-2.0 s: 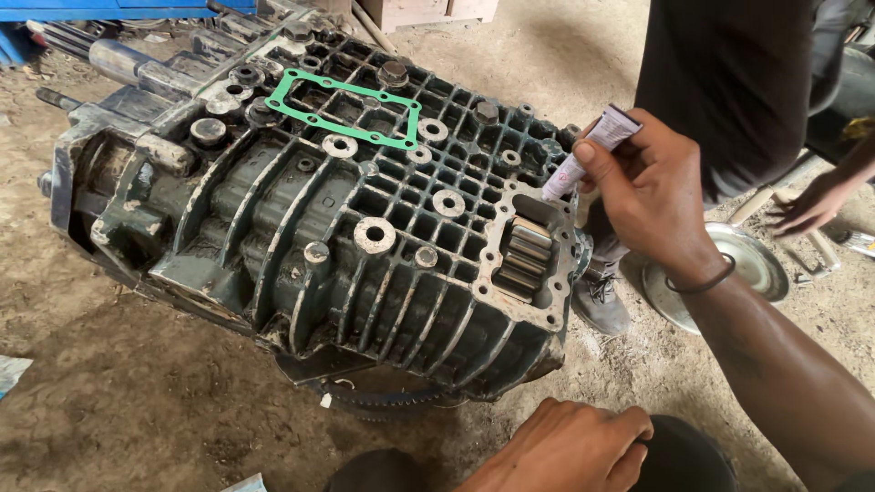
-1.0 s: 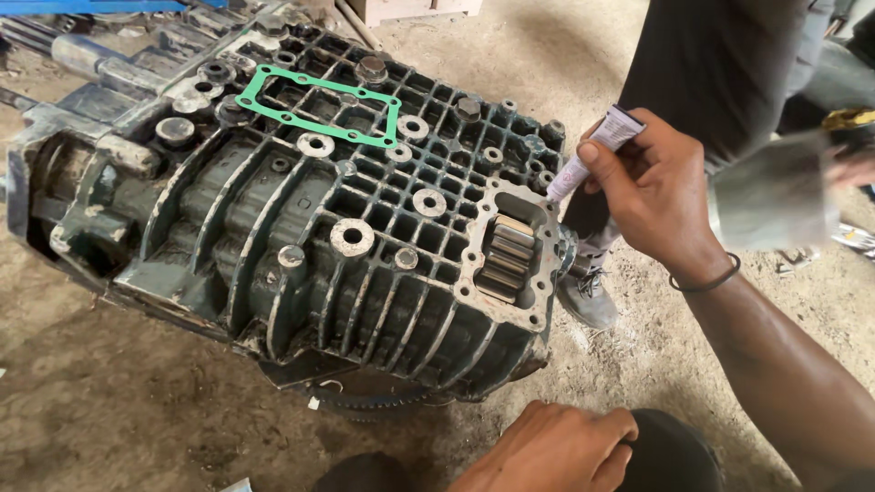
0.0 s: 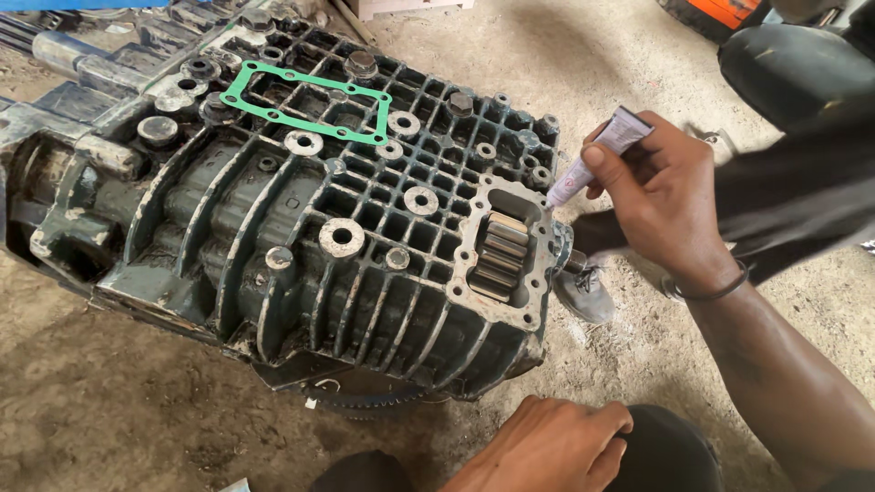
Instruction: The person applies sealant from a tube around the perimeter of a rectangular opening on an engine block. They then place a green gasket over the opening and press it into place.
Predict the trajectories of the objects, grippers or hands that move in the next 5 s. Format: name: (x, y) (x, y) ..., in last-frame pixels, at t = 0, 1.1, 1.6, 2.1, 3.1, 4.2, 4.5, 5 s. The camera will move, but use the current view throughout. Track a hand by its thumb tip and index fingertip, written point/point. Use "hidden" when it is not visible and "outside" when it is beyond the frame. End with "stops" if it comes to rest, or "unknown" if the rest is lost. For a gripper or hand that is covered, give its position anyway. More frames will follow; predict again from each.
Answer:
pale purple sealant tube: (597, 156) (584, 150) (600, 146) (602, 150) (602, 161) (590, 166) (586, 172) (595, 183)
right hand: (586, 152)/(589, 150) (575, 148)/(582, 147) (591, 144)/(597, 139) (593, 147)/(599, 143) (593, 157)/(598, 154) (578, 165)/(586, 159) (575, 171)/(582, 168) (585, 185)/(589, 178)

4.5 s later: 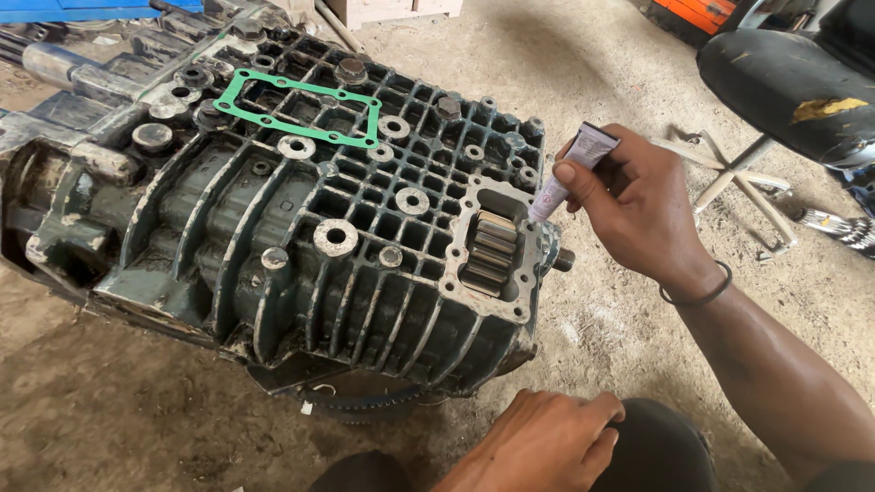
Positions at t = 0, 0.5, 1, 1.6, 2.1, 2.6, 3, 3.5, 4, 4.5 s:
pale purple sealant tube: (571, 172) (580, 183) (578, 181) (572, 176) (564, 183) (568, 185) (584, 186) (573, 195) (571, 218) (588, 193)
right hand: (561, 171)/(567, 169) (570, 185)/(574, 179) (568, 180)/(572, 174) (562, 170)/(569, 169) (555, 185)/(563, 180) (556, 185)/(564, 180) (571, 183)/(577, 175) (559, 195)/(565, 190) (561, 219)/(564, 209) (579, 193)/(581, 182)

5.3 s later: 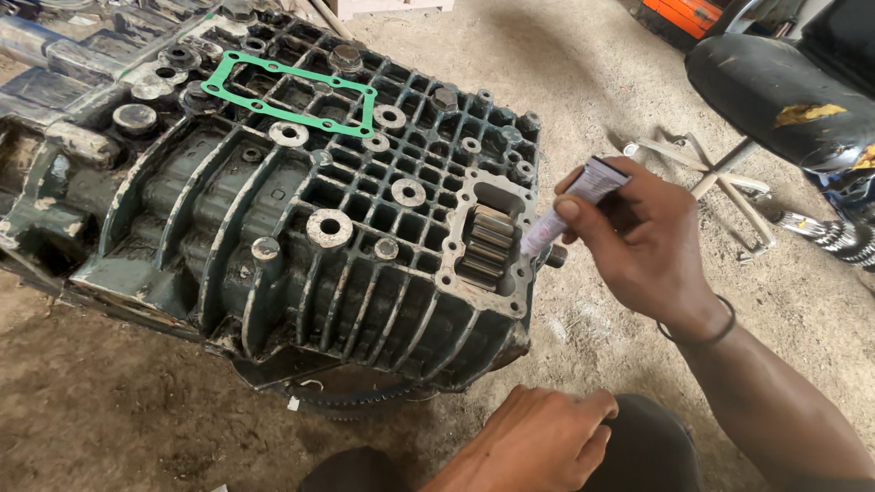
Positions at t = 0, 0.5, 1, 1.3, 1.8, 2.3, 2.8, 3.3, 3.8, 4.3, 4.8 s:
pale purple sealant tube: (571, 206) (576, 181) (598, 198) (582, 184) (585, 223) (584, 210) (588, 233) (584, 229) (576, 237) (576, 216) (569, 221)
right hand: (566, 208)/(568, 197) (564, 181)/(568, 175) (590, 196)/(591, 184) (572, 181)/(576, 175) (577, 224)/(577, 212) (577, 209)/(577, 199) (580, 235)/(580, 219) (576, 228)/(576, 215) (567, 239)/(566, 224) (570, 215)/(569, 201) (559, 222)/(561, 208)

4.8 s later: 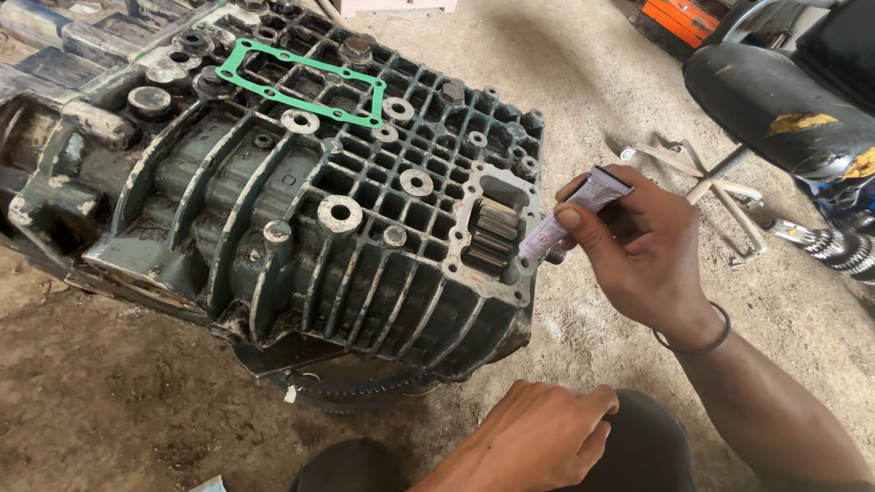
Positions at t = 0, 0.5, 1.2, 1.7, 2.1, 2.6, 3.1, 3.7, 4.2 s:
pale purple sealant tube: (571, 215) (584, 212) (569, 224) (581, 221) (574, 228) (573, 240) (561, 246) (595, 258) (582, 232)
right hand: (562, 215)/(564, 202) (581, 210)/(573, 195) (562, 222)/(561, 209) (573, 223)/(572, 206) (566, 230)/(566, 215) (565, 241)/(562, 225) (549, 250)/(549, 232) (579, 261)/(577, 240) (574, 234)/(572, 220)

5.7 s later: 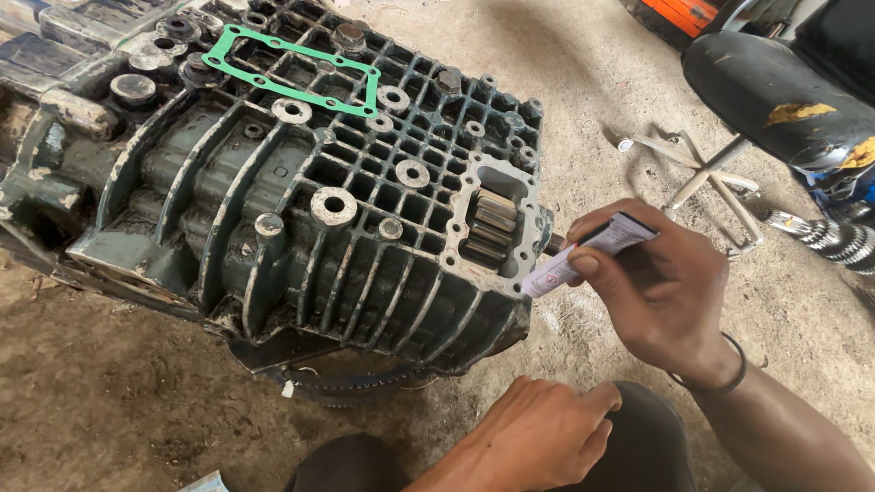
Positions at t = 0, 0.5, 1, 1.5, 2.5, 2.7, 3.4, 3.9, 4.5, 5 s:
pale purple sealant tube: (587, 254) (593, 255) (586, 251) (560, 250) (510, 228) (506, 225) (543, 238) (550, 237) (509, 219) (504, 211)
right hand: (577, 254)/(574, 235) (579, 253)/(581, 230) (574, 247)/(576, 224) (548, 251)/(547, 230) (496, 236)/(494, 215) (494, 234)/(492, 209) (530, 245)/(530, 225) (537, 237)/(538, 219) (493, 222)/(493, 205) (491, 215)/(492, 195)

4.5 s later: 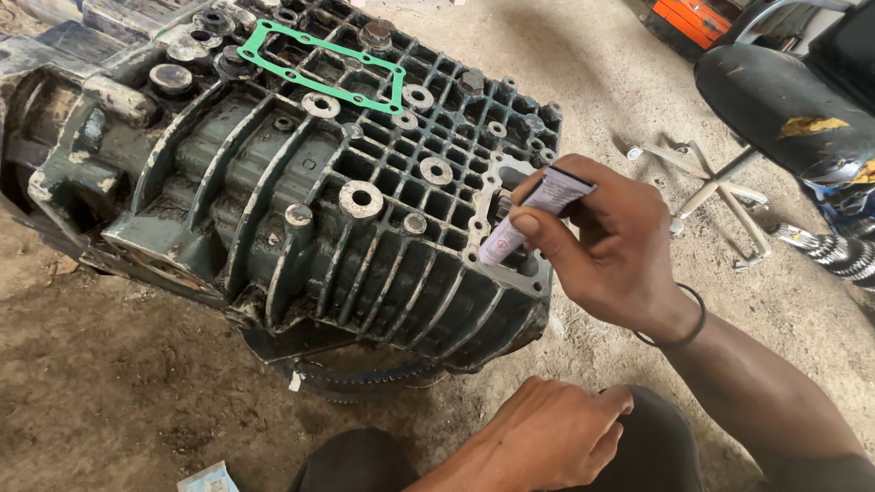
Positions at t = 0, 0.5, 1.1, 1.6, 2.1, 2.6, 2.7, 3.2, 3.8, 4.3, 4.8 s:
pale purple sealant tube: (533, 216) (529, 208) (525, 186) (522, 189) (516, 215) (532, 214) (524, 218) (544, 213) (539, 197) (534, 210) (530, 193)
right hand: (518, 218)/(518, 202) (516, 212)/(517, 193) (516, 185)/(514, 175) (511, 190)/(513, 174) (502, 222)/(502, 204) (519, 221)/(518, 198) (509, 228)/(509, 206) (531, 217)/(531, 201) (528, 200)/(526, 184) (523, 214)/(525, 190) (518, 196)/(520, 179)

